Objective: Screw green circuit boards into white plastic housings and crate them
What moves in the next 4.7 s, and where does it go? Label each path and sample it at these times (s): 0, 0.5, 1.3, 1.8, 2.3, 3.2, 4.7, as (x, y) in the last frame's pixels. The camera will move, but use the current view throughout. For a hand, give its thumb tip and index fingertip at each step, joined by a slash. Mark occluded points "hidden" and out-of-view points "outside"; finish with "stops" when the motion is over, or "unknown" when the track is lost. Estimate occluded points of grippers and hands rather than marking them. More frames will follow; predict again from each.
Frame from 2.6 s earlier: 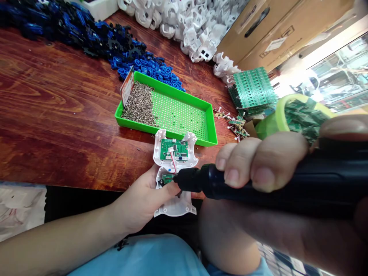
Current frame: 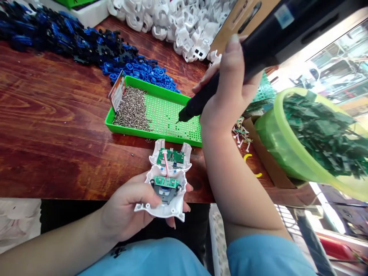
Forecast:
black electric screwdriver: (270, 40) (280, 50) (286, 54) (278, 57) (296, 34) (282, 27) hidden
white plastic housing with wired circuit boards: (167, 179) (162, 179) (161, 182) (160, 183) (174, 176) (171, 177) (141, 161)
left hand: (160, 204)/(184, 182) (142, 193)/(181, 183) (134, 195)/(181, 197) (136, 194)/(184, 186) (176, 207)/(185, 168) (182, 188)/(179, 167) (159, 169)/(150, 146)
right hand: (229, 39)/(233, 49) (264, 34)/(239, 58) (257, 46)/(247, 59) (249, 51)/(241, 60) (238, 52)/(237, 59) (215, 62)/(218, 68) unknown

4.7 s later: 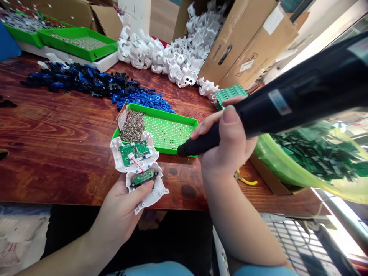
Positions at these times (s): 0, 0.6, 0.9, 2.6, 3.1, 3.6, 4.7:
black electric screwdriver: (282, 101) (233, 82) (229, 80) hidden hidden (240, 139) (228, 139)
white plastic housing with wired circuit boards: (139, 169) (150, 182) (156, 180) (163, 183) (163, 185) (165, 195) (161, 199)
left hand: (154, 175)/(148, 157) (161, 189)/(156, 170) (170, 186)/(165, 173) (170, 188)/(170, 166) (170, 192)/(169, 175) (170, 211)/(173, 185) (165, 217)/(169, 189)
right hand: (224, 106)/(227, 106) (198, 97)/(203, 99) (193, 98)/(200, 100) unknown

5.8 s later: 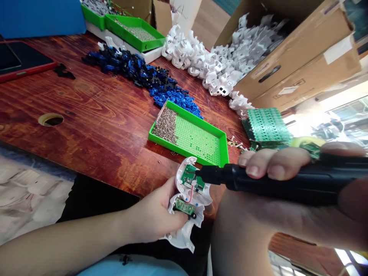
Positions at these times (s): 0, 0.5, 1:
white plastic housing with wired circuit boards: (187, 201) (185, 203) (169, 243)
left hand: (193, 221)/(198, 182) (197, 217)/(197, 190) (171, 242)/(163, 188)

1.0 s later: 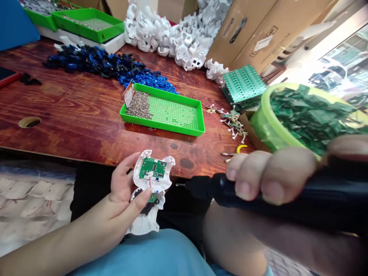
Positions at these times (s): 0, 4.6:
black electric screwdriver: (311, 198) (262, 141)
white plastic housing with wired circuit boards: (151, 190) (159, 203)
left hand: (150, 188)/(141, 155) (142, 221)/(166, 179)

